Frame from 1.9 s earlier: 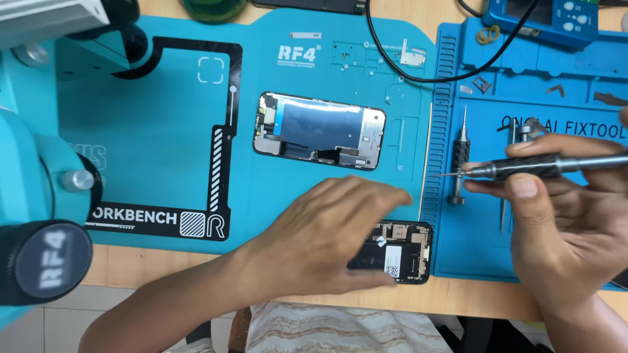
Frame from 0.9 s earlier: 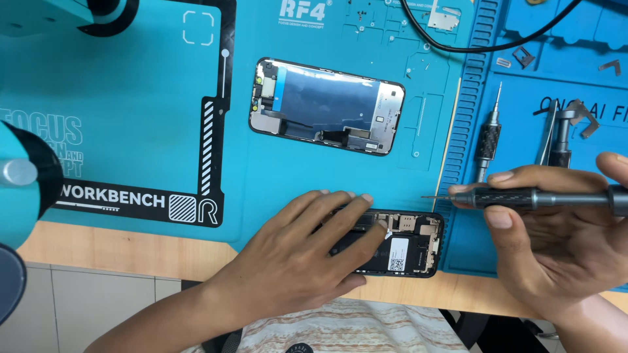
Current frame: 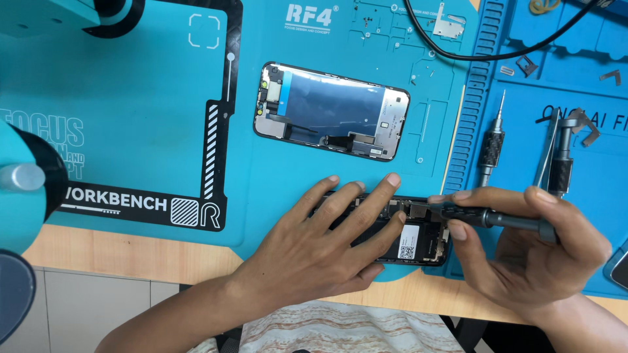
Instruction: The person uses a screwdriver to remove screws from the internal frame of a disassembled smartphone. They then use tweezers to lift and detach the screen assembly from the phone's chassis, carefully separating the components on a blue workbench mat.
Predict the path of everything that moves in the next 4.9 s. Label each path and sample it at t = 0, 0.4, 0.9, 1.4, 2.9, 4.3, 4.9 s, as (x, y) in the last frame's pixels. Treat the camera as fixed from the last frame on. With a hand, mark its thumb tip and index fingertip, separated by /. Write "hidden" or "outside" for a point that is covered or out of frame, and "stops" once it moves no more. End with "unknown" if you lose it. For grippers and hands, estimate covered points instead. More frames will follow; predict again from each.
gray precision screwdriver with black grip: (486, 218) (476, 218) (470, 216) (436, 221) (433, 212) (468, 218) (484, 217)
left hand: (386, 249)/(396, 217) (383, 252)/(396, 217) (386, 257)/(398, 217) (385, 258)/(396, 219) (386, 263)/(399, 220) stops
right hand: (456, 232)/(533, 197) (449, 234)/(518, 195) (444, 226)/(504, 193) (443, 240)/(445, 221) (433, 233)/(429, 185) (449, 232)/(473, 189) (464, 226)/(504, 185)

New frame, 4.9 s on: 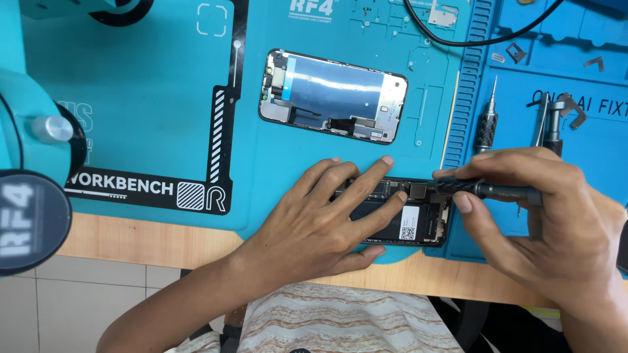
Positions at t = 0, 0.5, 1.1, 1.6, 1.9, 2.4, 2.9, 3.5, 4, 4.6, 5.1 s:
gray precision screwdriver with black grip: (479, 189) (512, 201) (498, 196) (497, 198) (497, 197) (496, 197) (489, 202) (546, 216) (616, 158) outside outside
gray precision screwdriver with black grip: (552, 145) (552, 145) (552, 145) (552, 145) (552, 145) (552, 145) (552, 145) (552, 145) (552, 145) (600, 136) outside
left hand: (384, 244)/(397, 198) (391, 218)/(383, 182) (392, 215)/(379, 184) (391, 213)/(373, 185) (392, 214)/(372, 186) (390, 214)/(372, 187) (394, 213)/(370, 185) (392, 209)/(374, 185) (389, 213)/(370, 190) (385, 211)/(371, 189) (390, 217)/(368, 192)
right hand: (460, 200)/(496, 157) (504, 210)/(539, 173) (495, 202)/(528, 163) (497, 205)/(530, 166) (494, 204)/(529, 162) (492, 204)/(527, 164) (472, 208)/(488, 182) (523, 233)/outside (619, 159)/outside (580, 152)/(604, 140) outside

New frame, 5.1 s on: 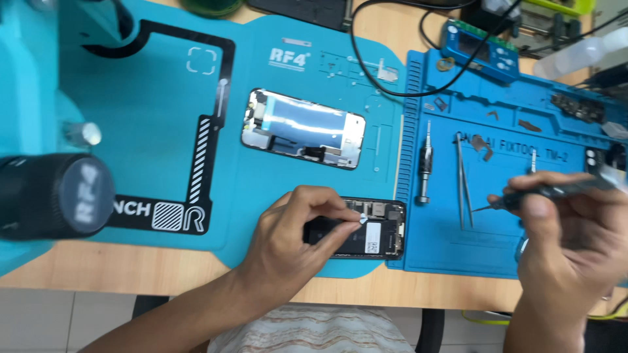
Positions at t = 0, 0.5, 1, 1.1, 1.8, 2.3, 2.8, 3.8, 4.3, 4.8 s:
gray precision screwdriver with black grip: (540, 194) (442, 250) (439, 245) (439, 245) (436, 244) (435, 244) (443, 239) (423, 210) (422, 209) (401, 207)
left hand: (358, 228)/(340, 205) (359, 234)/(337, 204) (360, 234)/(336, 205) (360, 235)/(336, 204) (358, 235)/(336, 204) (359, 232)/(335, 205) (355, 231)/(334, 198) (366, 266)/(361, 212) stops
right hand: (534, 194)/(555, 182) (423, 263)/(480, 221) (423, 255)/(481, 224) (423, 253)/(479, 222) (420, 253)/(474, 223) (420, 253)/(474, 225) (428, 245)/(480, 223) (416, 219)/(454, 208) (415, 217)/(451, 205) (394, 222)/(396, 187)

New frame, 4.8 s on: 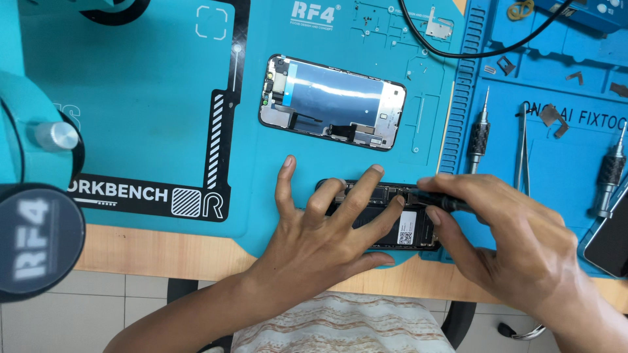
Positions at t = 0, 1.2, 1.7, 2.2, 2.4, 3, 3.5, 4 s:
gray precision screwdriver with black grip: (444, 201) (417, 199) (602, 105) outside outside outside outside (540, 142)
left hand: (395, 258)/(394, 203) (389, 259)/(394, 202) (398, 252)/(383, 217) (397, 255)/(393, 217) (394, 258)/(396, 215) (399, 258)/(393, 218) (403, 259)/(402, 214) (470, 196)/(484, 118)
right hand: (434, 217)/(440, 176) (421, 221)/(407, 179) (618, 155)/(605, 194) outside outside outside outside (568, 131)/(585, 121)

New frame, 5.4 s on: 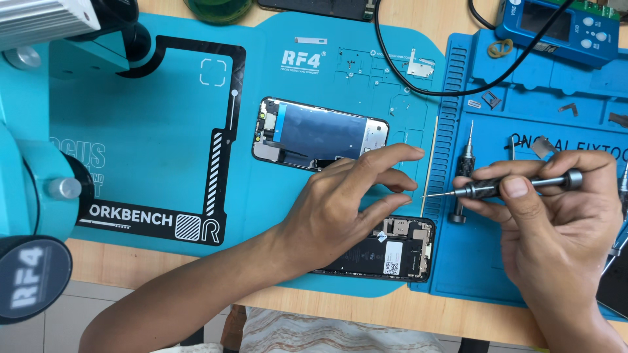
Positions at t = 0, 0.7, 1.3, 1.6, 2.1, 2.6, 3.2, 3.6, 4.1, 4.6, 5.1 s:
gray precision screwdriver with black grip: (500, 187) (493, 189) (496, 190) (494, 190) (493, 190) (493, 189) (502, 194) (466, 251) (445, 256) (437, 251) (391, 247)
left hand: (409, 201)/(416, 155) (415, 206)/(415, 159) (415, 204)/(414, 159) (415, 204)/(414, 160) (416, 205)/(412, 160) (415, 205)/(411, 159) (402, 204)/(408, 160) (368, 227)/(350, 234) (359, 231)/(332, 253) (358, 228)/(322, 255) (356, 231)/(329, 254)
right hand: (511, 175)/(550, 174) (504, 180)/(540, 176) (505, 181)/(545, 178) (502, 182)/(540, 176) (502, 181)/(541, 177) (501, 181)/(540, 177) (503, 187)/(544, 181) (454, 266)/(491, 227) (437, 273)/(459, 241) (425, 267)/(446, 236) (402, 283)/(399, 253)

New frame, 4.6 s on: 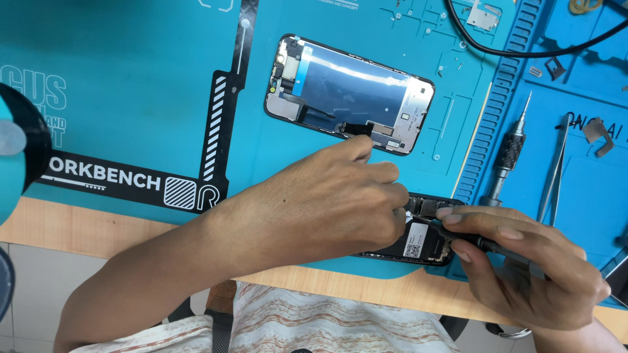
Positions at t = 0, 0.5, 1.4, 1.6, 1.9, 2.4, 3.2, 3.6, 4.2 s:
gray precision screwdriver with black grip: (479, 241) (431, 234) (425, 231) (432, 235) (433, 238) (532, 219) (548, 177) (551, 182) (551, 187)
left hand: (386, 207)/(345, 237) (382, 211)/(352, 235) (387, 212)/(353, 234) (385, 209)/(351, 234) (386, 208)/(352, 232) (383, 203)/(351, 232) (416, 180)/(438, 192) (432, 180)/(442, 189) (433, 188)/(442, 185)
right hand: (457, 255)/(499, 228) (439, 275)/(442, 243) (432, 249)/(437, 221) (436, 251)/(428, 212) (428, 252)/(423, 207) (483, 220)/(523, 190) (542, 158)/(596, 157) (546, 163)/(606, 166) (543, 168)/(612, 176)

